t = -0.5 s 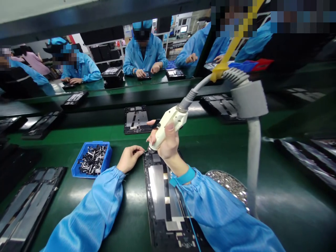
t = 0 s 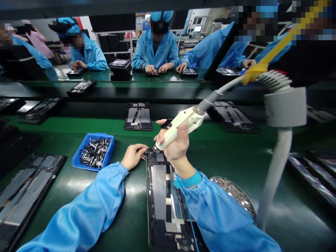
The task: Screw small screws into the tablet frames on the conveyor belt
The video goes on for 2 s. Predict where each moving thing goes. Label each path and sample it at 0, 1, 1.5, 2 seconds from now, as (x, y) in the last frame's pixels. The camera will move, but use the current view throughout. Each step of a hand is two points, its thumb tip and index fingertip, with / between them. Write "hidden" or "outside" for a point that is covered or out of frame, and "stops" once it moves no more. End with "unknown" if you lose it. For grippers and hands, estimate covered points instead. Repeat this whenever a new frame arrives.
white electric screwdriver: (180, 126) (170, 128) (164, 129) (154, 126)
right hand: (186, 124)/(161, 124) (174, 126)/(153, 126) (164, 126)/(149, 128) (148, 124)/(142, 132)

